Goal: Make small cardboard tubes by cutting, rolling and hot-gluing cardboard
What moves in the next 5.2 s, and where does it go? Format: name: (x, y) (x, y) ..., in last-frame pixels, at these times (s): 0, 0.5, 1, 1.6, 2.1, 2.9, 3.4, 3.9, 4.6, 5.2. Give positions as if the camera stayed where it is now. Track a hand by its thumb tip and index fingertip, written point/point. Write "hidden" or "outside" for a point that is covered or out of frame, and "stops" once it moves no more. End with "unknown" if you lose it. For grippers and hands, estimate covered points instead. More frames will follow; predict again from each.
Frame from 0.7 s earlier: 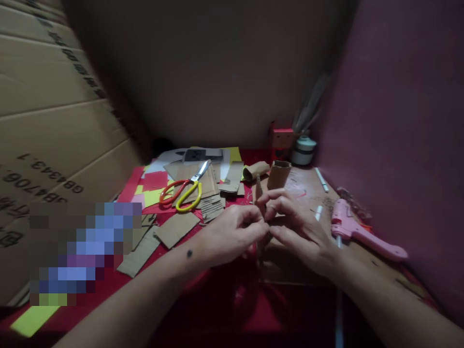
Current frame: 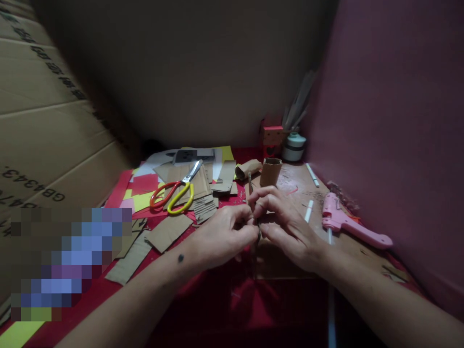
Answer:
right hand: (266, 226)/(257, 224) (265, 226)/(259, 223) (267, 227)/(259, 218) (267, 229)/(258, 220) (267, 231)/(258, 220) (268, 229)/(259, 218) (268, 229)/(260, 217) (267, 229)/(257, 217) (267, 230)/(259, 218) (267, 235)/(267, 239)

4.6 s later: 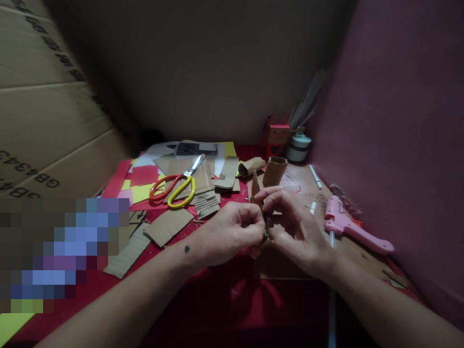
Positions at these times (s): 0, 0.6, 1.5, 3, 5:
brown corrugated cardboard strip: (261, 209) (263, 209) (262, 207) (265, 201) (268, 191)
left hand: (269, 234)/(265, 238) (265, 233)/(263, 237) (270, 229)/(256, 234) (253, 214)/(258, 216) (261, 213)/(266, 214)
right hand: (273, 229)/(267, 217) (272, 235)/(274, 239) (274, 231)/(272, 241) (277, 215)/(271, 222) (269, 201)/(266, 212)

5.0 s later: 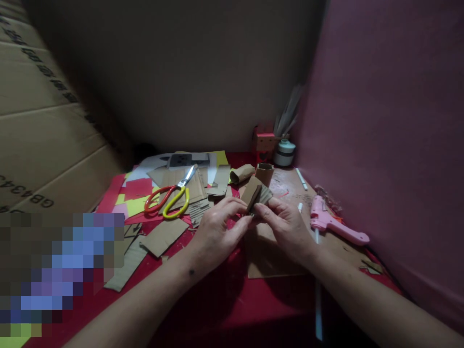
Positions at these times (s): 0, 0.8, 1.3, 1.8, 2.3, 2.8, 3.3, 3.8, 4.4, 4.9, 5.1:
brown corrugated cardboard strip: (254, 196) (256, 197) (254, 197) (252, 196) (249, 197) stops
left hand: (250, 217)/(254, 217) (246, 217)/(252, 221) (244, 220)/(248, 223) (243, 214)/(250, 221) (244, 221)/(249, 226) (240, 219)/(245, 227) (240, 218)/(241, 225) (242, 218)/(245, 223) (247, 219)/(248, 222) (250, 228)/(258, 220) (248, 228)/(255, 222)
right hand: (256, 205)/(254, 216) (252, 211)/(244, 209) (249, 217)/(242, 214) (249, 213)/(239, 206) (249, 223)/(248, 217) (249, 223)/(248, 220) (246, 221)/(243, 224) (249, 221)/(245, 221) (256, 219)/(254, 209) (256, 225)/(253, 223) (254, 225)/(253, 221)

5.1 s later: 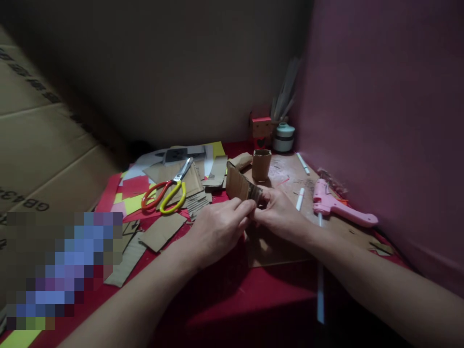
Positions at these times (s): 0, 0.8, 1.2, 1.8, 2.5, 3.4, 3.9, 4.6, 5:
brown corrugated cardboard strip: (242, 188) (241, 190) (239, 193) (238, 194) (238, 192) (245, 196) (248, 180) (244, 199) (248, 218)
left hand: (244, 218)/(252, 212) (243, 216)/(248, 218) (235, 218)/(239, 229) (238, 223)/(238, 232) (242, 223)/(239, 230) (242, 221)/(242, 207) (237, 208)/(244, 199) (239, 181)/(238, 189) (239, 187)/(238, 193)
right hand: (250, 214)/(249, 210) (255, 215)/(249, 213) (252, 220)/(250, 222) (252, 222)/(251, 226) (248, 225)/(241, 222) (255, 206)/(248, 205) (252, 200)/(250, 172) (240, 227)/(236, 166) (240, 230)/(231, 177)

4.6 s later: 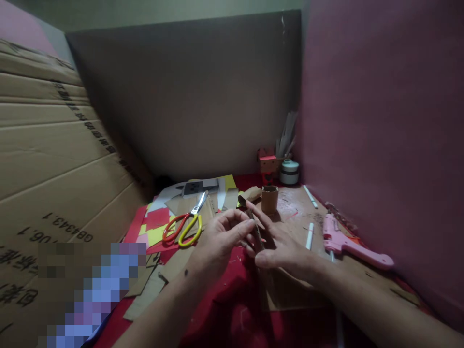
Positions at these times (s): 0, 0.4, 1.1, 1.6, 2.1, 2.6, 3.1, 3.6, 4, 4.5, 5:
brown corrugated cardboard strip: (257, 237) (261, 256) (277, 245) (275, 250) (254, 210) (267, 215) (266, 214) (250, 217) (252, 218) (259, 221) (260, 220)
left hand: (252, 221)/(252, 228) (252, 226)/(252, 230) (246, 229)/(243, 223) (252, 240)/(255, 245) (237, 218)/(231, 224) (251, 224)/(252, 217) (257, 242)/(266, 239) (252, 243)/(253, 250) (258, 245)/(260, 255) (255, 240)/(257, 245) (252, 237)/(255, 242)
right hand: (254, 264)/(249, 204) (255, 267)/(244, 213) (293, 239)/(255, 231) (299, 272)/(249, 221) (267, 231)/(249, 221) (265, 233)/(260, 205) (258, 232)/(260, 205) (254, 241)/(241, 230) (261, 244)/(264, 256) (262, 242)/(269, 257) (263, 239)/(266, 256)

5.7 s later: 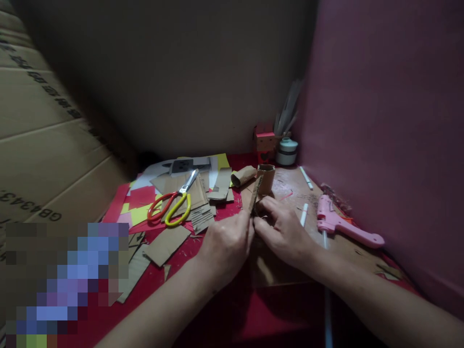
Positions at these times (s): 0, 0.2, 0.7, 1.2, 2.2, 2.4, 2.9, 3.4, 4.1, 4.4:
brown corrugated cardboard strip: (254, 198) (254, 198) (253, 199) (255, 194) (244, 197) (246, 193) (245, 197) (245, 201) (241, 196) (241, 197)
left hand: (251, 221)/(251, 226) (253, 228)/(253, 224) (248, 223)/(253, 206) (248, 224)/(252, 204) (240, 216)/(242, 201) (242, 216)/(244, 202) (242, 219)/(245, 206) (239, 216)/(244, 210) (240, 221)/(242, 200) (240, 219)/(241, 201)
right hand: (258, 217)/(266, 227) (257, 215)/(265, 228) (260, 217)/(260, 230) (258, 213)/(262, 219) (248, 211)/(249, 224) (249, 210)/(254, 221) (248, 211)/(251, 225) (251, 213)/(248, 223) (248, 212)/(244, 221) (251, 211)/(251, 223)

